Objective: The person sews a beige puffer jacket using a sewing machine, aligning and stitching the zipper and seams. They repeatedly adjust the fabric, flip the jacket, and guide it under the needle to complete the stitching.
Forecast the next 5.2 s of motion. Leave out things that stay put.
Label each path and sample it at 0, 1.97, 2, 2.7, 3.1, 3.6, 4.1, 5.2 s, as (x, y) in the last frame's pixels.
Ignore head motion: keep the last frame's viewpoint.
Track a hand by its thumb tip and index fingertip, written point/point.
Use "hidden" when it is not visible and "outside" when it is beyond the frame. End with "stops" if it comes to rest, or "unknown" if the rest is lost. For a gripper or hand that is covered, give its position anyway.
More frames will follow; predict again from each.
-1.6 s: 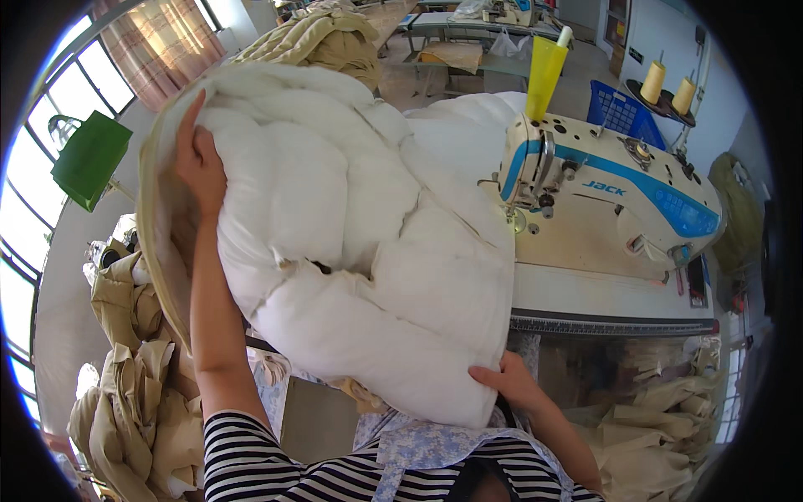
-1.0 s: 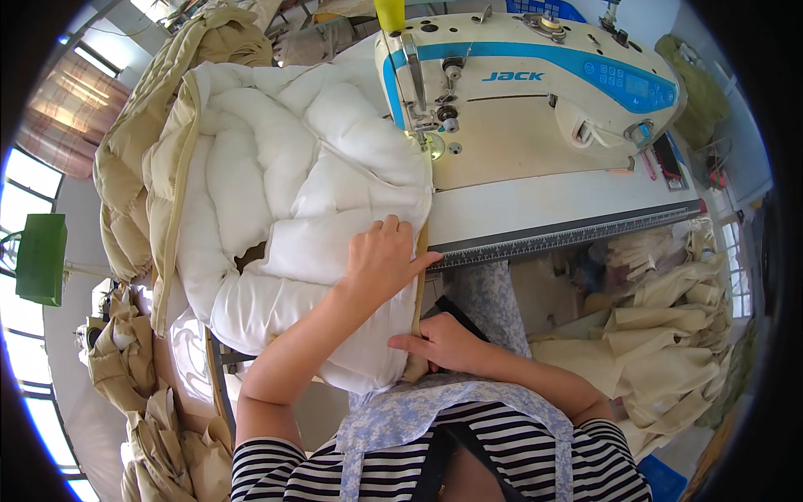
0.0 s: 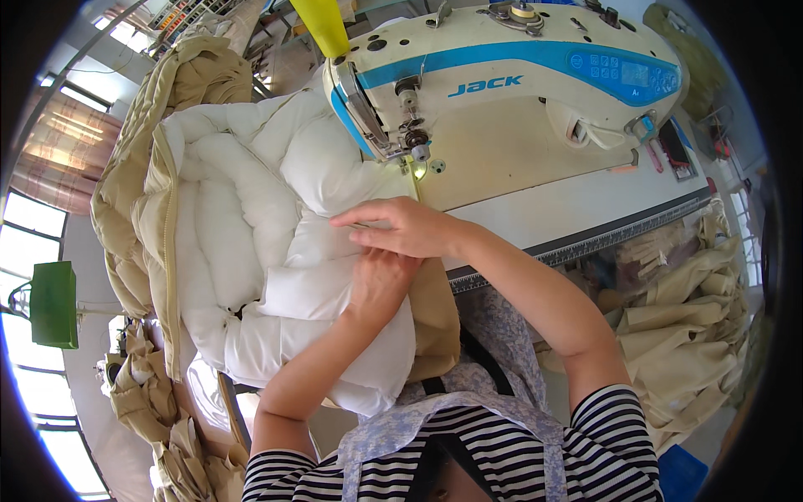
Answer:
beige puffer jacket with white padded lining: (291, 232) (290, 222) (290, 220) (290, 210) (291, 211) (289, 213) (297, 215) (291, 219)
left hand: (410, 257)/(410, 237) (404, 235)/(420, 211) (404, 232)/(420, 208) (404, 227)/(410, 213) (407, 217)/(411, 209) (389, 255)/(390, 242) (412, 239)/(410, 233) (350, 269)/(345, 258)
right hand: (368, 242)/(349, 222) (436, 263)/(424, 241) (436, 260)/(423, 238) (431, 260)/(417, 240) (433, 253)/(421, 235) (431, 287)/(412, 271) (430, 326)/(411, 317) (424, 359)/(414, 347)

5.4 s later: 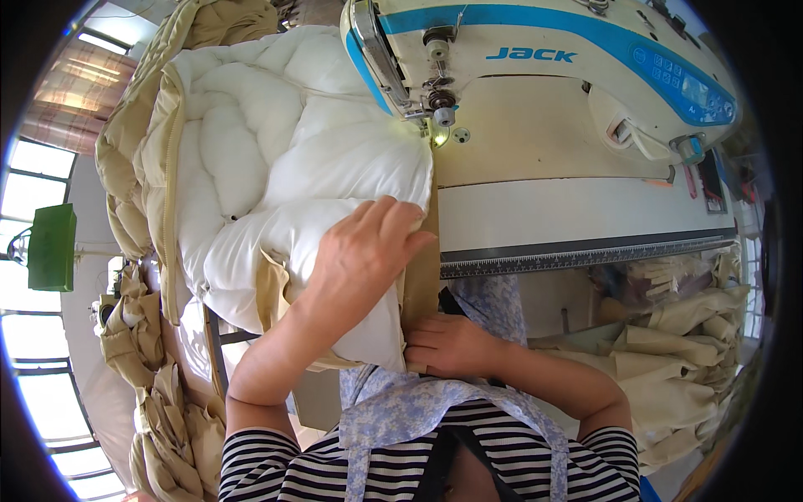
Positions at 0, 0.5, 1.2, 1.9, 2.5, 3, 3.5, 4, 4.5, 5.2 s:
beige puffer jacket with white padded lining: (295, 173) (301, 177) (291, 162) (297, 159) (296, 158) (297, 162) (284, 151) (288, 152) (282, 151) (292, 147)
left hand: (409, 235)/(405, 225) (422, 254)/(422, 246) (429, 203)/(424, 194) (359, 208)/(360, 197) (410, 242)/(427, 229) (423, 240)/(433, 225) (419, 168)/(427, 160) (271, 181)/(278, 167) (368, 231)/(365, 220) (408, 239)/(421, 228)
right hand: (419, 363)/(412, 350) (425, 372)/(406, 362) (429, 325)/(407, 314) (424, 322)/(398, 295) (417, 332)/(410, 318) (422, 346)/(422, 335) (427, 286)/(423, 279) (366, 373)/(388, 369) (394, 374)/(401, 355) (422, 368)/(412, 355)

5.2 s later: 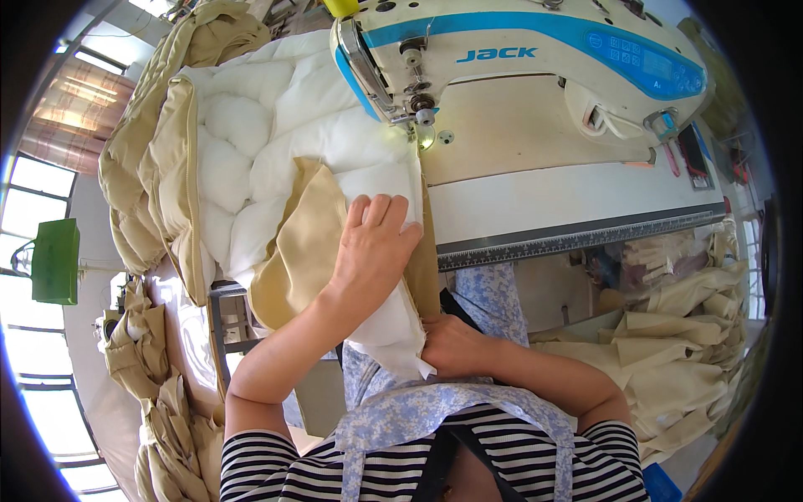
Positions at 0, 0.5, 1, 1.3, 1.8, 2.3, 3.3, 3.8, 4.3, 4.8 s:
beige puffer jacket with white padded lining: (289, 157) (287, 162) (282, 158) (280, 142) (278, 143) (262, 147) (275, 143) (278, 148) (270, 155) (271, 138)
left hand: (401, 236)/(412, 225) (415, 240)/(426, 228) (417, 226)/(426, 214) (417, 188)/(421, 180) (382, 300)/(398, 305) (337, 245)/(337, 219) (330, 199)/(318, 174) (305, 236)/(299, 214) (316, 243)/(325, 222) (351, 192)/(359, 176)
right hand: (422, 364)/(412, 352) (423, 373)/(414, 354) (428, 355)/(422, 341) (415, 320)/(405, 302) (425, 276)/(428, 255) (391, 249)/(393, 256) (362, 277)/(371, 241) (353, 294)/(359, 253) (363, 261)/(381, 261) (356, 274)/(358, 255)

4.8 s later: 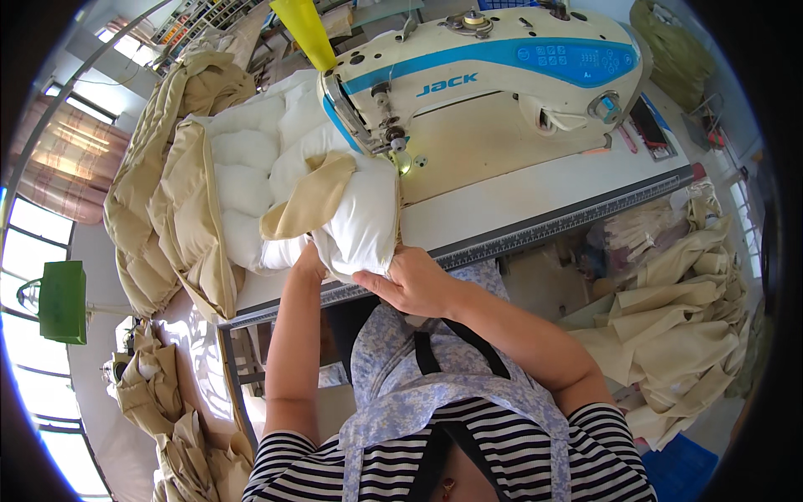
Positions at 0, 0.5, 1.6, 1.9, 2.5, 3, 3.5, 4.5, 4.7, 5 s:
left hand: (345, 219)/(350, 206) (360, 202)/(369, 187) (359, 214)/(364, 195) (359, 213)/(362, 194) (353, 199)/(351, 179) (353, 191)/(348, 171) (327, 326)/(329, 306) (368, 229)/(362, 227) (371, 217)/(370, 206) (395, 236)/(406, 224)
right hand: (357, 282)/(357, 268) (379, 312)/(368, 291) (422, 315)/(430, 308) (425, 318)/(432, 311) (425, 319)/(430, 312) (423, 319)/(429, 312) (419, 318)/(425, 310) (405, 303)/(403, 292) (408, 302)/(413, 294) (411, 306)/(417, 296)

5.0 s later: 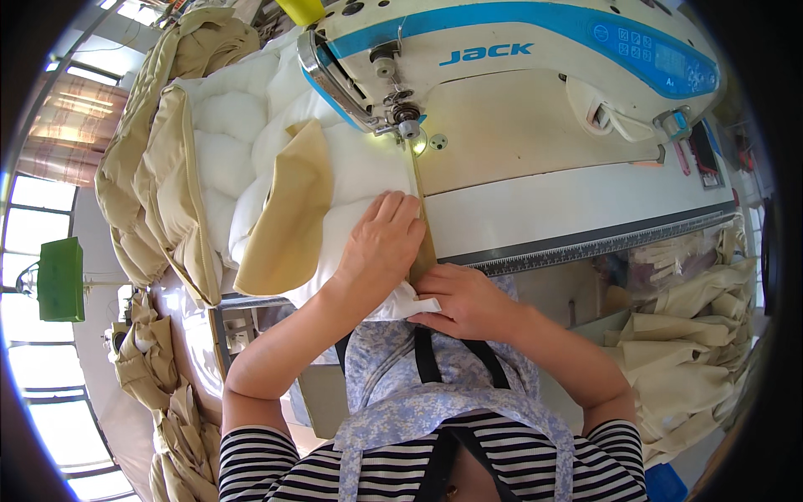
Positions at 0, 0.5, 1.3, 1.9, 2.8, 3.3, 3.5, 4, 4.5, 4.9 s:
beige puffer jacket with white padded lining: (270, 157) (266, 159) (260, 157) (261, 152) (260, 146) (250, 149) (251, 151) (251, 151) (253, 145) (255, 144)
left hand: (400, 233)/(414, 220) (406, 232)/(412, 221) (349, 202)/(358, 183) (389, 206)/(376, 203) (409, 193)/(411, 179) (386, 186)/(385, 166) (406, 202)/(395, 184) (412, 197)/(401, 184) (390, 185)/(386, 181) (389, 186)/(385, 182)
right hand: (411, 318)/(419, 305) (416, 319)/(423, 306) (407, 257)/(412, 246) (415, 251)/(416, 242) (421, 235)/(419, 230) (411, 206)/(419, 196) (417, 200)/(420, 188) (420, 190)/(423, 183) (407, 194)/(421, 179) (409, 193)/(413, 182)

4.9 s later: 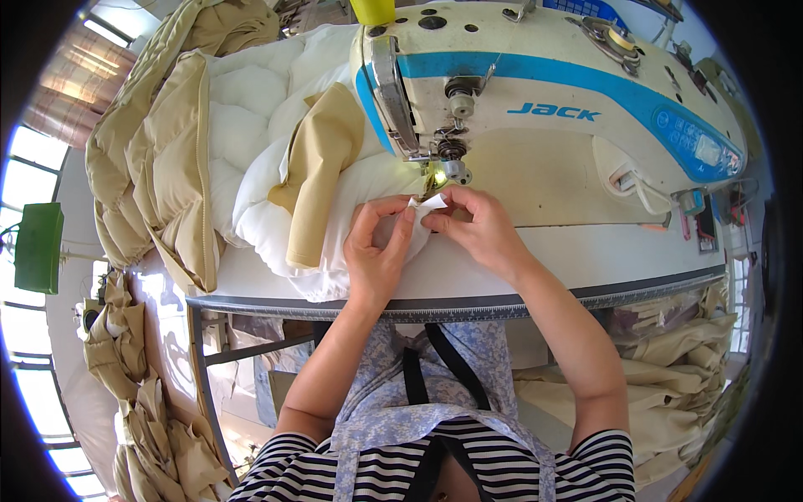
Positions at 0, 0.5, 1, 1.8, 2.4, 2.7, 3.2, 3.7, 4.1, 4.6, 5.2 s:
beige puffer jacket with white padded lining: (269, 141) (267, 139) (266, 139) (266, 140) (268, 135) (270, 136) (269, 135) (269, 127) (268, 123) (266, 131) (260, 121)
left hand: (407, 213)/(403, 207) (403, 207)/(399, 202) (404, 205)/(399, 201) (411, 233)/(425, 217) (407, 219)/(423, 202) (405, 226)/(421, 203) (401, 227)/(421, 205) (393, 200)/(416, 186) (395, 175)/(415, 167) (407, 176)/(422, 166) (426, 156)/(386, 106)
right hand: (425, 223)/(429, 210) (421, 212)/(424, 205) (427, 203)/(428, 185) (451, 228)/(445, 223) (447, 210)/(445, 205) (456, 214)/(441, 202) (458, 232)/(440, 219) (457, 205)/(438, 190) (462, 199)/(440, 181) (479, 200)/(456, 187) (493, 187)/(473, 188)

